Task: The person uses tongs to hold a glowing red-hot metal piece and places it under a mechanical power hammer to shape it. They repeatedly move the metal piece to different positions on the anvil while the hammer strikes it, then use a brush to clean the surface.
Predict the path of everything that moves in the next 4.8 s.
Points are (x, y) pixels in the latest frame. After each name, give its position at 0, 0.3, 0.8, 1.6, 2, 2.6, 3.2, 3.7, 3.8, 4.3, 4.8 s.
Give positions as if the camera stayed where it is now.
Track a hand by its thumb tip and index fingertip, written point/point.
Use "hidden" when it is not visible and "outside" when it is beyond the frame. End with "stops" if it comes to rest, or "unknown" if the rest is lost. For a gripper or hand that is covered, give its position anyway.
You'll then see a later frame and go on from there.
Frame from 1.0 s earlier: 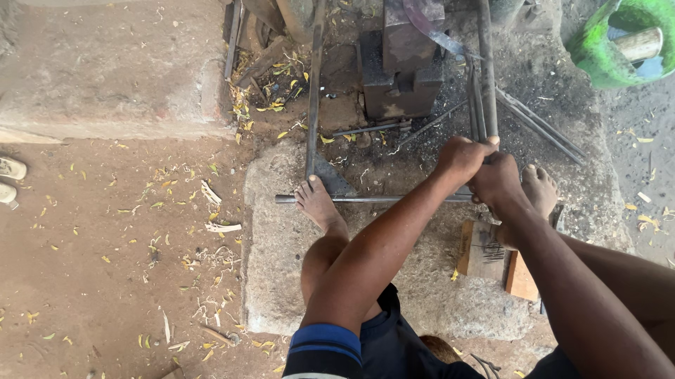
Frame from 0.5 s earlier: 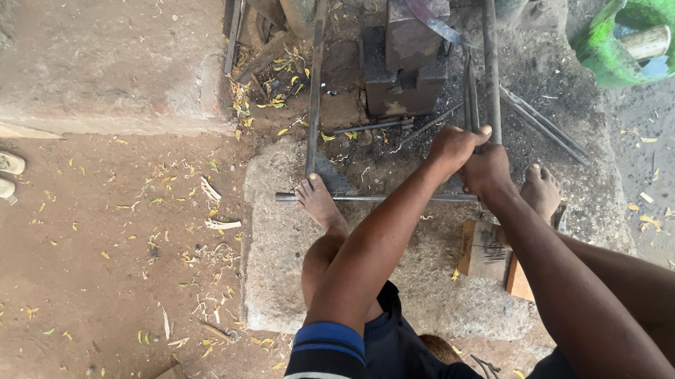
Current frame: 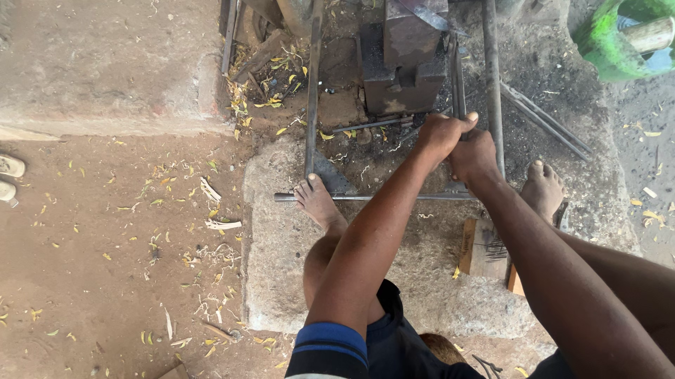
long metal tongs: (459, 81) (453, 77) (447, 78) (472, 88) (479, 93) (487, 101) (481, 104) (474, 83) (470, 79) (462, 72) (458, 61)
curved metal blade: (421, 11) (420, 11) (408, 13) (421, 14) (416, 15) (416, 23) (432, 23) (437, 0) outside (440, 3) hidden
left hand: (474, 119)/(463, 133) (469, 115)/(460, 128) (463, 113)/(454, 126) (492, 124)/(481, 142) (501, 129)/(494, 147) (516, 140)/(506, 155) (493, 148)/(485, 166) (485, 126)/(472, 139) (479, 122)/(469, 138) (468, 117)/(455, 128) (459, 101)/(451, 113)
right hand: (443, 144)/(450, 151) (438, 140)/(444, 150) (436, 137)/(443, 145) (458, 149)/(467, 159) (472, 157)/(479, 169) (484, 169)/(489, 181) (464, 170)/(469, 178) (455, 148)/(457, 155) (451, 144)/(453, 153) (437, 135)/(442, 139) (432, 113)/(439, 119)

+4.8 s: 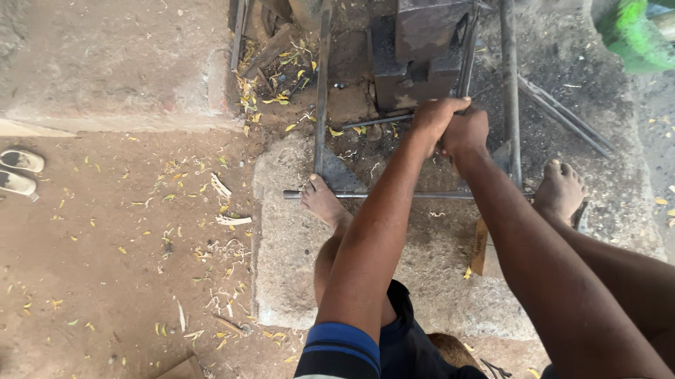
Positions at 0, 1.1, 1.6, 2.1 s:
long metal tongs: (467, 57) (473, 61) (489, 74) (503, 82)
left hand: (469, 99)/(460, 110) (473, 105)/(466, 121) (496, 118)/(487, 133) (518, 129)/(506, 141)
right hand: (441, 112)/(448, 118) (453, 117)/(457, 125) (473, 135)/(478, 139) (490, 145)/(495, 150)

